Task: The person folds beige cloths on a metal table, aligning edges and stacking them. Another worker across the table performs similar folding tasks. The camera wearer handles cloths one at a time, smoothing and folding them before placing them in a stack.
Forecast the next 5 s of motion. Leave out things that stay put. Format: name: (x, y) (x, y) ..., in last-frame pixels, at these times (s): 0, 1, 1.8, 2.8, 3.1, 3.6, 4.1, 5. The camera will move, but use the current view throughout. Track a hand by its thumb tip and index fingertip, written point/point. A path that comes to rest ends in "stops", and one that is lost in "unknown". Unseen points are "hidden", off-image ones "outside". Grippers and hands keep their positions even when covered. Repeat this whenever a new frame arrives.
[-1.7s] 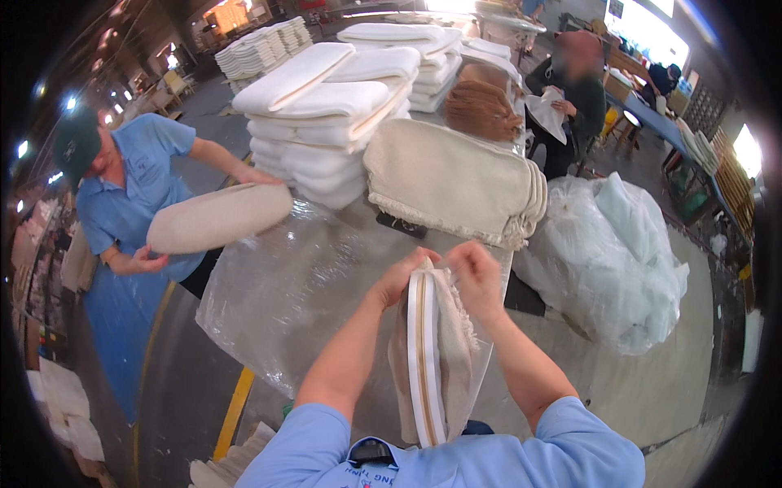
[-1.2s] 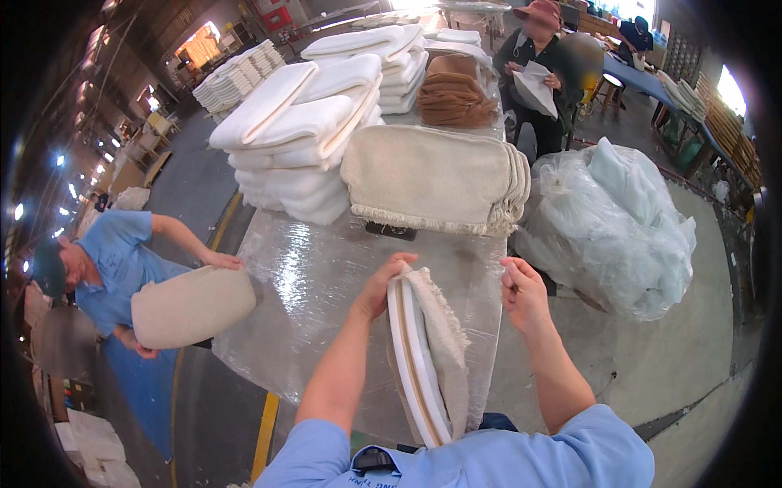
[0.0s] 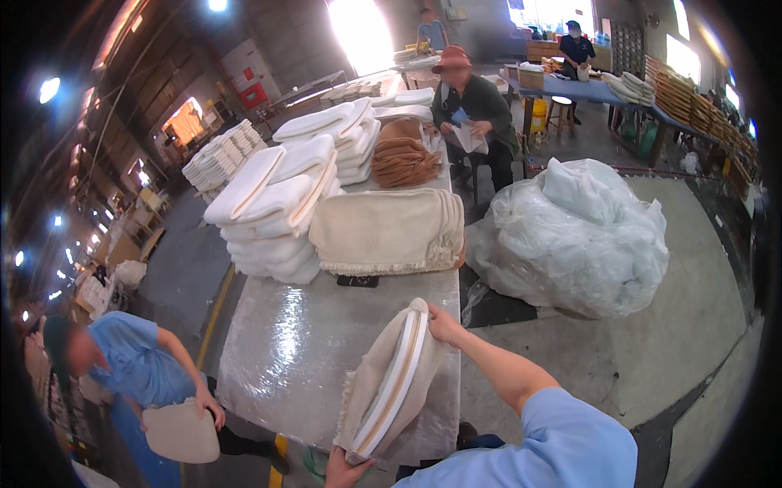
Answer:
beige fabric cushion cover with foam insert: (389, 381) (401, 373) (412, 377) (419, 373) (413, 379) (415, 380) (412, 376) (425, 377)
left hand: (370, 459)/(349, 436) (397, 456)/(393, 430) (402, 449)/(404, 426) (446, 407)/(443, 377) (455, 413)/(460, 389) (421, 408)/(428, 407) (424, 407)/(418, 403) (421, 331)/(419, 327)
right hand: (425, 322)/(417, 307) (426, 299)/(427, 289) (476, 340)/(476, 343) (474, 373)/(474, 380) (479, 379)/(469, 375) (463, 389)/(465, 390) (448, 385)/(446, 386) (426, 379)/(420, 365)

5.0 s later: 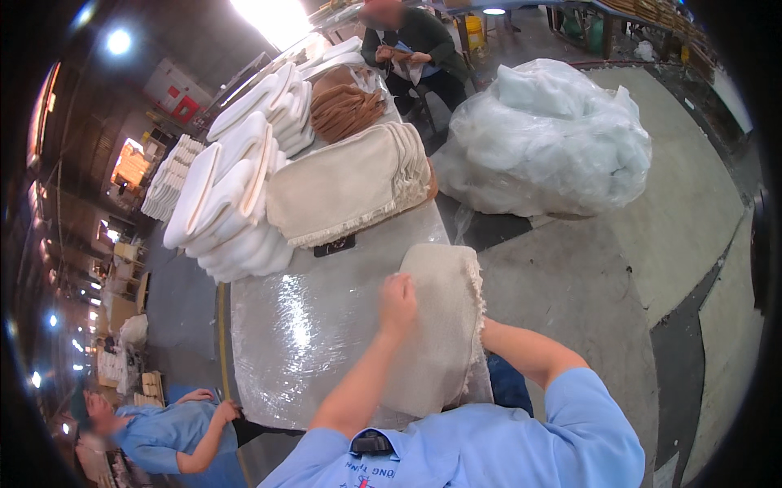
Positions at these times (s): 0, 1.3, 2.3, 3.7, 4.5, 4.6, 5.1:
left hand: (412, 280)/(409, 276) (415, 264)/(402, 263) (503, 346)/(508, 326) (470, 355)/(467, 348) (396, 301)/(394, 311) (395, 301)/(394, 311) (398, 299)/(394, 304)
right hand: (435, 329)/(424, 316) (443, 331)/(435, 318) (507, 363)/(507, 352) (447, 344)/(431, 325) (458, 355)/(439, 336) (459, 361)/(439, 340) (444, 363)/(429, 342)

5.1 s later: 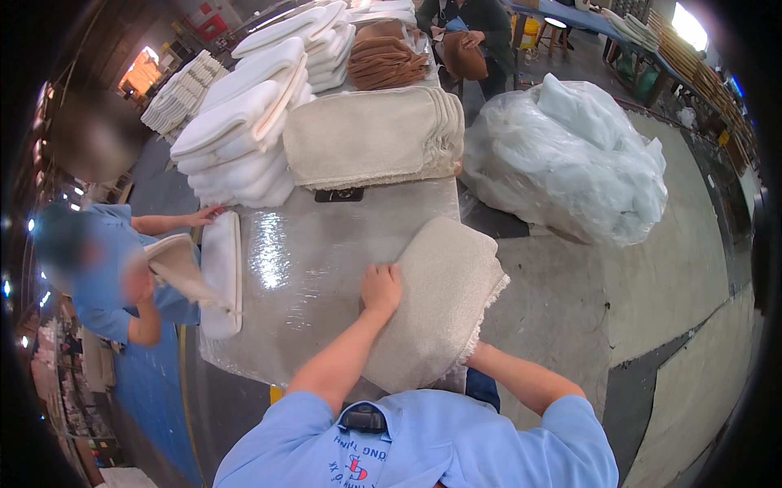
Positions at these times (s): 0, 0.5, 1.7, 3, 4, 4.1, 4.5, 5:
beige fabric cushion cover with foam insert: (435, 305) (437, 308) (424, 315) (426, 314) (417, 313) stops
wad of white fiber batting: hidden hidden (542, 342) (534, 375) (418, 355) (408, 364) (429, 384) (461, 369)
left hand: (395, 267)/(387, 270) (411, 279)/(393, 262) (406, 281)/(390, 264) (473, 263)/(467, 237) (428, 369)/(419, 350) (408, 364)/(402, 351) (436, 387)/(428, 364) (453, 369)/(454, 357)
right hand: (428, 346)/(416, 320) (432, 357)/(424, 328) (560, 356)/(562, 351) (537, 377)/(537, 379) (432, 346)/(406, 355) (425, 369)/(406, 378) (471, 326)/(467, 326) (448, 366)/(444, 356)

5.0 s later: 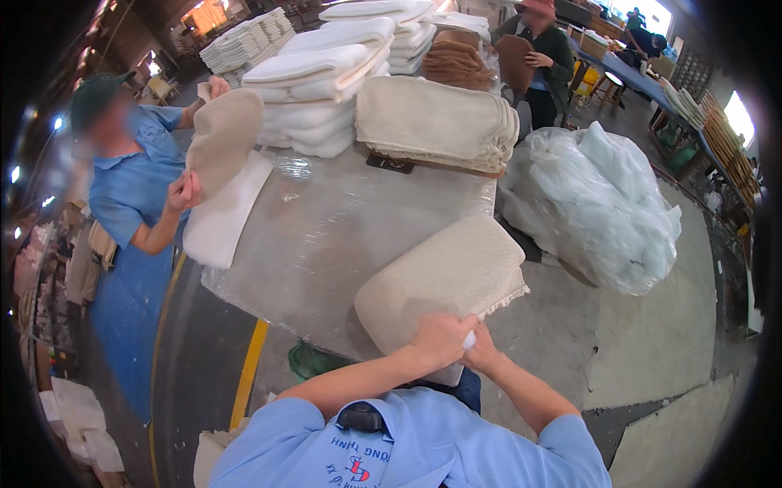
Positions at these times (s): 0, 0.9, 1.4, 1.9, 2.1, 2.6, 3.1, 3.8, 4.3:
beige fabric cushion cover with foam insert: (440, 283) (437, 285) (439, 289) (445, 295) (438, 296) (433, 296) (445, 290) (449, 292) (449, 298)
wad of white fiber batting: (469, 340) (373, 317) (371, 319) (380, 323) (372, 333) (362, 328) (375, 316) (316, 358) hidden
left hand: (462, 340)/(466, 327) (371, 323)/(375, 291) (369, 326)/(373, 294) (382, 327)/(378, 298) (379, 332)/(366, 305) (380, 324)/(342, 294) (391, 317)/(353, 299) (314, 360)/(305, 353) (326, 353)/(330, 352)
right hand: (452, 342)/(450, 332) (409, 329)/(401, 314) (460, 305)/(460, 286) (470, 340)/(468, 323) (499, 353)/(497, 344) (492, 278)/(513, 244) (504, 291)/(507, 235) (506, 311)/(514, 274) (499, 375)/(519, 343)

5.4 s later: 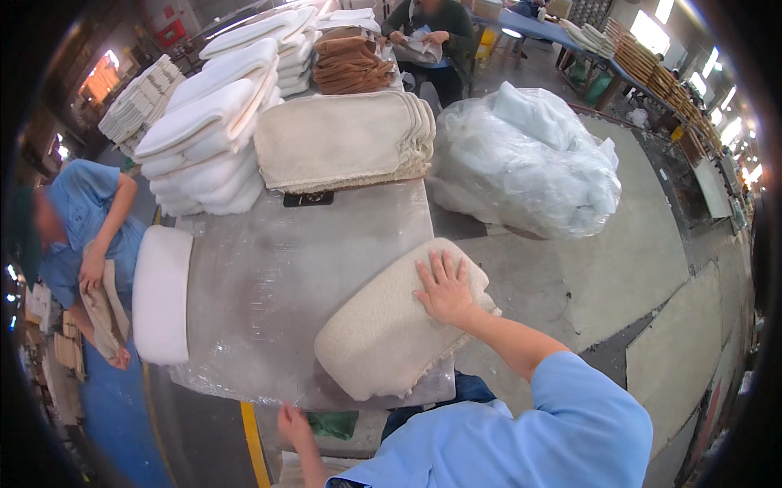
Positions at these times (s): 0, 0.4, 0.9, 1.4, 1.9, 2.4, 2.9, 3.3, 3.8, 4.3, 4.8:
beige fabric cushion cover with foam insert: (401, 322) (390, 322) (400, 350) (406, 353) (403, 349) (400, 351) (396, 342) (336, 279) (368, 345) (371, 341) (403, 370)
left hand: (290, 403)/(288, 400) (288, 358)/(303, 350) (290, 395)/(321, 386) (297, 386)/(323, 390) (405, 380)/(405, 363) (444, 374)/(436, 372) (419, 380)/(409, 341) (325, 311)/(301, 296) (372, 371)/(360, 368) (273, 371)/(274, 365) (331, 417)/(331, 420)
right hand: (419, 289)/(423, 259) (460, 234)/(452, 246) (490, 284)/(467, 297) (490, 294)/(471, 296) (491, 290)/(473, 301) (487, 288)/(471, 299) (492, 288)/(481, 289) (425, 359)/(422, 302) (451, 326)/(436, 306) (454, 301)/(442, 293) (485, 292)/(482, 315)

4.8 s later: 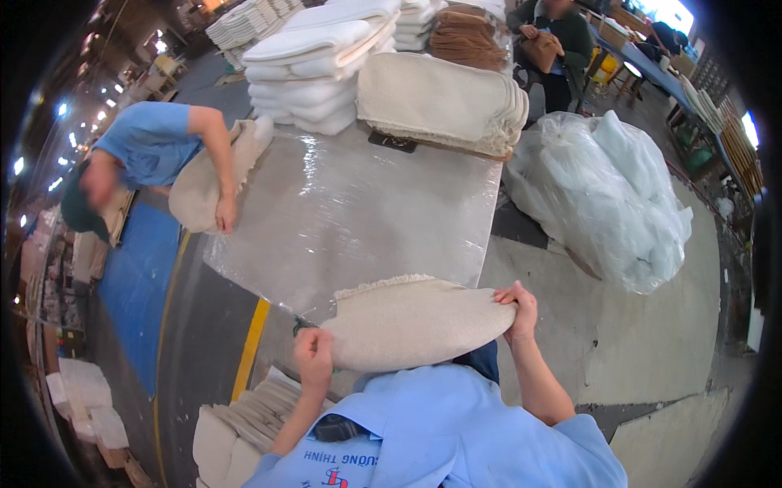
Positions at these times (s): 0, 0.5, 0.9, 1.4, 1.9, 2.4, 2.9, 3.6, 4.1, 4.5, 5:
beige fabric cushion cover with foam insert: (413, 325) (420, 320) (444, 316) (429, 323) (438, 323) (433, 322) stops
left hand: (328, 334)/(327, 338) (403, 291)/(398, 275) (440, 285)/(432, 279) (437, 290)/(428, 282) (435, 272)/(427, 270) (434, 271)/(425, 268) (414, 287)/(409, 289) (412, 281)/(408, 279) (403, 284)/(403, 281) (403, 277)/(402, 272) (404, 284)/(399, 283)
right hand: (517, 282)/(506, 303) (503, 271)/(497, 291) (536, 275)/(522, 299) (437, 289)/(443, 286) (437, 271)/(439, 270) (434, 279)/(436, 279) (434, 280)/(433, 276) (430, 285)/(431, 286) (433, 288)/(432, 283) (429, 281)/(428, 276) (431, 284)/(436, 285)

